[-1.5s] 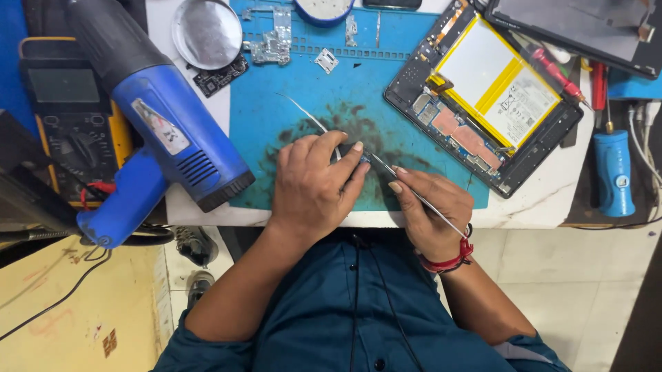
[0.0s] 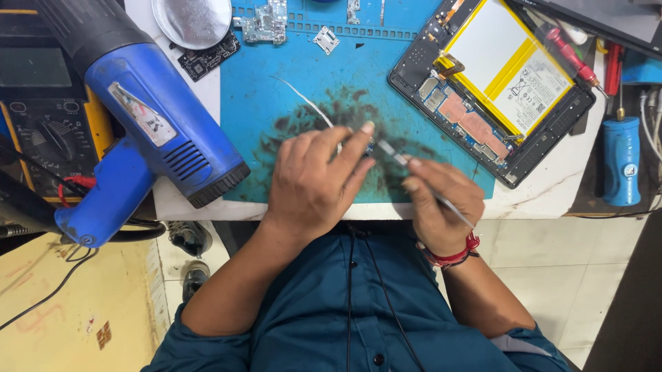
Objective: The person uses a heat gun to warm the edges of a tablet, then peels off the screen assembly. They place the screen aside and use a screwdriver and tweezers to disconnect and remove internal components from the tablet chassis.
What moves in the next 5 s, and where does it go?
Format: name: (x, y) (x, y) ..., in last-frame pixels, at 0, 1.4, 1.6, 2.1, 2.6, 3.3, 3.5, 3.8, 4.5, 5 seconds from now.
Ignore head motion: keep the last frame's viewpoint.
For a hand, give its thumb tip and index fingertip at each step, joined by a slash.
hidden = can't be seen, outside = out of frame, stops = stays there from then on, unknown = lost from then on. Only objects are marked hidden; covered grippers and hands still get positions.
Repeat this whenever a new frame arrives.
metal tweezers: (426, 184) (439, 176) (430, 190) (416, 195) (402, 201) (414, 189) (418, 185) (426, 186) (408, 199) (401, 201)
small blue circuit board: (368, 149) (372, 142) (374, 146) (374, 143) (375, 139) (374, 136) (373, 138) stops
left hand: (368, 165)/(367, 130) (368, 159)/(361, 137) (364, 168)/(358, 149) (362, 167)/(363, 146) (363, 165)/(365, 146) (364, 165)/(365, 145) (364, 166)/(365, 147) (374, 160)/(365, 128) stops
right hand: (408, 179)/(412, 161) (422, 173)/(435, 149) (408, 178)/(417, 159) (393, 180)/(399, 164) (385, 183)/(390, 170) (389, 182)/(396, 161) (394, 181)/(403, 158) (400, 181)/(415, 154) (390, 184)/(392, 169) (386, 187)/(385, 172)

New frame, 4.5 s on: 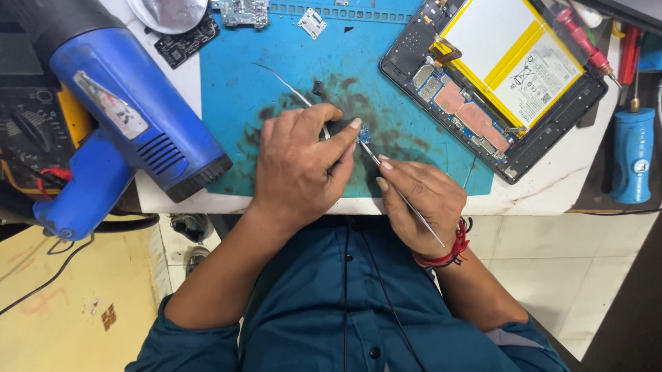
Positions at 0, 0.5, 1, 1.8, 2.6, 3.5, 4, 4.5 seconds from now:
metal tweezers: (401, 194) (395, 197) (381, 198) (392, 198) (386, 197) (397, 196) (392, 195) (382, 194)
right hand: (384, 178)/(384, 163) (379, 182)/(377, 166) (376, 183)/(367, 168) (379, 186)/(378, 169) (376, 181)/(372, 169) (381, 182)/(383, 167) (376, 179)/(376, 166) (375, 178)/(368, 162)

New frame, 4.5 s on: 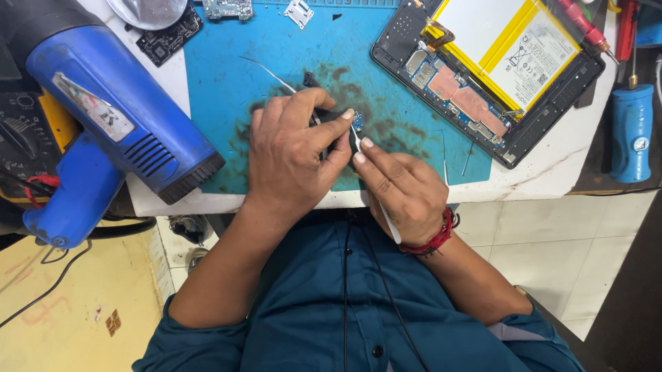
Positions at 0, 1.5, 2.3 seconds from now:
metal tweezers: (375, 186) (402, 173) (409, 171)
left hand: (347, 136)/(353, 114) (344, 156)/(341, 126) (339, 154)/(338, 124)
right hand: (367, 170)/(359, 154) (377, 158)/(377, 142) (385, 158)/(385, 144)

